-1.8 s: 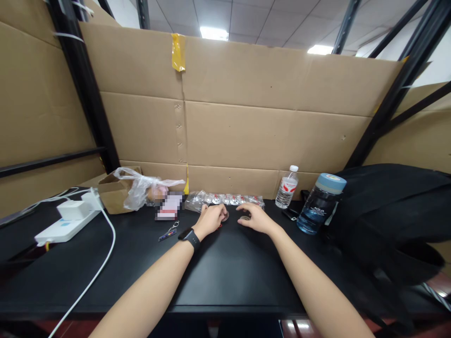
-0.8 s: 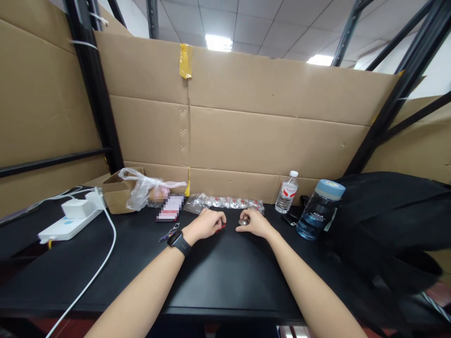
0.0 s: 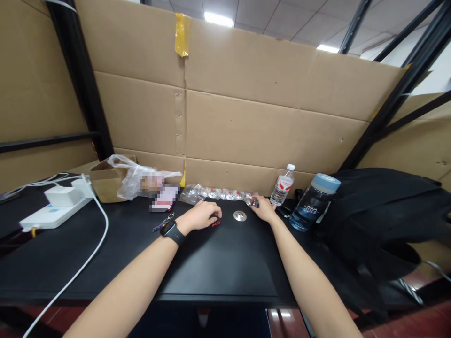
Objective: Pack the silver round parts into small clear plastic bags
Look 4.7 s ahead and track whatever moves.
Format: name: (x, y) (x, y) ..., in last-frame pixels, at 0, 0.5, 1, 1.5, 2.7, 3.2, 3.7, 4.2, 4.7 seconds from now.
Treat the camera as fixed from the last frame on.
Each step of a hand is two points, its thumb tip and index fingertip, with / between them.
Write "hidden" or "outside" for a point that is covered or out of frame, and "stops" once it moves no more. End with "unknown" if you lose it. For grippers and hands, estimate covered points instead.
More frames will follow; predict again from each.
small clear plastic bag: (251, 200) (250, 199) (235, 203) (229, 203) (261, 206) stops
silver round part: hidden hidden hidden hidden (216, 209) (214, 205) (226, 204) (226, 205) (240, 213)
left hand: (216, 218)/(220, 219) (220, 214)/(225, 214) (227, 203)/(230, 204) (219, 200)/(222, 199) (212, 204)/(211, 208) (213, 201)/(212, 205) (224, 204)/(227, 204) (220, 204)/(220, 207) (210, 215)/(207, 219)
right hand: (252, 207)/(252, 197) (248, 200)/(249, 195) (233, 203)/(231, 198) (232, 202)/(235, 197) (263, 200)/(264, 190) (229, 213)/(226, 199) (225, 212)/(224, 198) (225, 213)/(223, 200) (238, 218)/(237, 210)

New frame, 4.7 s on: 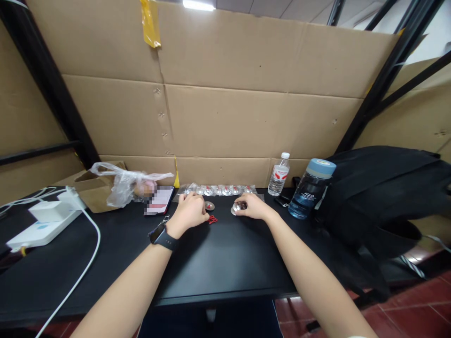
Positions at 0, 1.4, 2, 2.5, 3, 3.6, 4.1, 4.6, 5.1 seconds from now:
small clear plastic bag: (251, 200) (251, 200) hidden hidden (242, 200) (224, 202) (190, 192) hidden hidden
silver round part: (209, 206) (221, 203) (238, 207) (238, 209) (237, 212) stops
left hand: (206, 214)/(203, 218) (217, 203)/(219, 204) (208, 208)/(209, 213) (211, 223)/(215, 216) (215, 217)/(217, 215) (222, 209)/(225, 206) (201, 198)/(200, 197) (197, 201)/(190, 198) (193, 197)/(186, 192)
right hand: (236, 213)/(234, 205) (221, 213)/(219, 196) (239, 209)/(237, 204) (239, 215)/(236, 209) (253, 208)/(244, 203) (228, 202)/(227, 202) (233, 202)/(228, 198) stops

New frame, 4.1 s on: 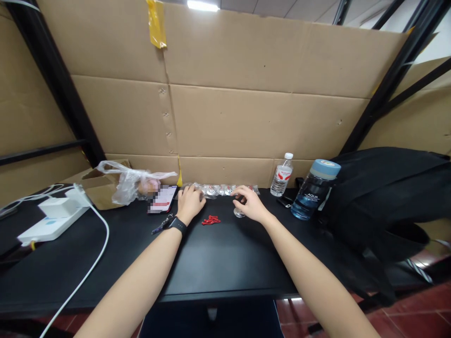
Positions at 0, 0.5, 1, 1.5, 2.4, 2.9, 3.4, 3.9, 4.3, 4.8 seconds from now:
small clear plastic bag: hidden hidden (204, 189) (212, 190) (226, 198) (227, 205) (231, 205) (228, 192) (230, 188) (189, 189)
left hand: (203, 198)/(202, 197) (199, 200)/(193, 198) (196, 197)/(189, 191) (212, 192)/(214, 191) (223, 197)/(223, 196) (223, 195)/(226, 190) (219, 204)/(224, 200) (218, 196)/(221, 192) (224, 205)/(233, 198) (188, 190)/(194, 190)
right hand: (236, 202)/(230, 197) (236, 203)/(231, 198) (239, 202)/(234, 198) (244, 202)/(240, 198) (227, 203)/(227, 195) (228, 199)/(229, 200) (232, 198)/(233, 198) (236, 191)/(237, 191) (236, 191)/(240, 190) (231, 218)/(226, 207)

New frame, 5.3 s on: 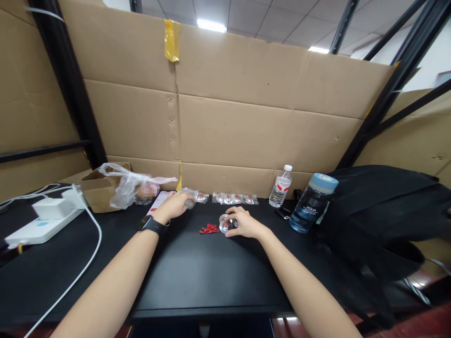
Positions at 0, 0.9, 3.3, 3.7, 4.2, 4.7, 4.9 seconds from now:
silver round part: (225, 222) (226, 223) hidden (225, 227) (227, 219) (226, 212) (227, 212)
left hand: (182, 205)/(196, 203) (206, 215)/(216, 216) unknown
right hand: (226, 238)/(222, 224) (223, 234)/(221, 223) (236, 228)/(220, 232) (226, 238)/(220, 230) (225, 222)/(224, 220) (228, 208)/(228, 206) (224, 217)/(224, 207)

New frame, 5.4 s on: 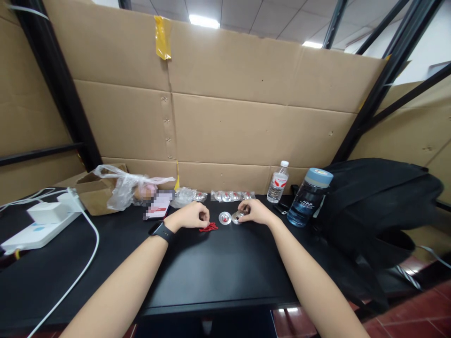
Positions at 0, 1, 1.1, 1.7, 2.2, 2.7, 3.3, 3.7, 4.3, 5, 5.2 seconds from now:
silver round part: (225, 218) (219, 217) (219, 216) (225, 207) (225, 205) (224, 208) (234, 218) stops
small clear plastic bag: (248, 195) (248, 195) (248, 195) (248, 195) (248, 195) (248, 195) (248, 195) (247, 196) (249, 200) (232, 198) (231, 199)
left hand: (206, 222)/(209, 224) (215, 217)/(218, 219) (214, 217)/(219, 218) (225, 208)/(220, 204) (222, 211)/(221, 205) (222, 213)/(226, 213) (212, 225)/(215, 227) (211, 223)/(214, 226) (213, 223)/(215, 227) (228, 209)/(235, 200) (228, 211)/(234, 200)
right hand: (239, 222)/(239, 212) (236, 224)/(229, 217) (233, 222)/(227, 214) (222, 217)/(221, 200) (223, 216)/(225, 201) (222, 219)/(222, 204) (234, 227)/(234, 215) (240, 208)/(239, 202) (248, 204)/(247, 200) (234, 198)/(237, 197) (231, 200)/(237, 201)

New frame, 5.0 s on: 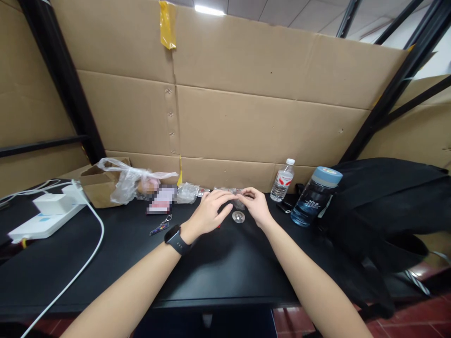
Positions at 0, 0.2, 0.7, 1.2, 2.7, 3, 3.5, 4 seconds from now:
small clear plastic bag: (236, 195) (235, 197) (232, 197) (231, 199) (269, 203) stops
silver round part: hidden hidden hidden hidden (226, 219) (226, 217) (230, 199) (230, 202)
left hand: (232, 207)/(239, 198) (232, 209)/(238, 198) (220, 198)/(223, 198) (225, 204)/(225, 200) (212, 201)/(211, 206) (211, 200)/(211, 205) (230, 204)/(230, 201) (227, 209)/(227, 208)
right hand: (238, 196)/(241, 195) (235, 198)/(241, 199) (238, 194)/(240, 196) (235, 197)/(235, 199) (224, 225)/(222, 210) (225, 228)/(221, 214) (230, 201)/(232, 197) (227, 210)/(227, 197)

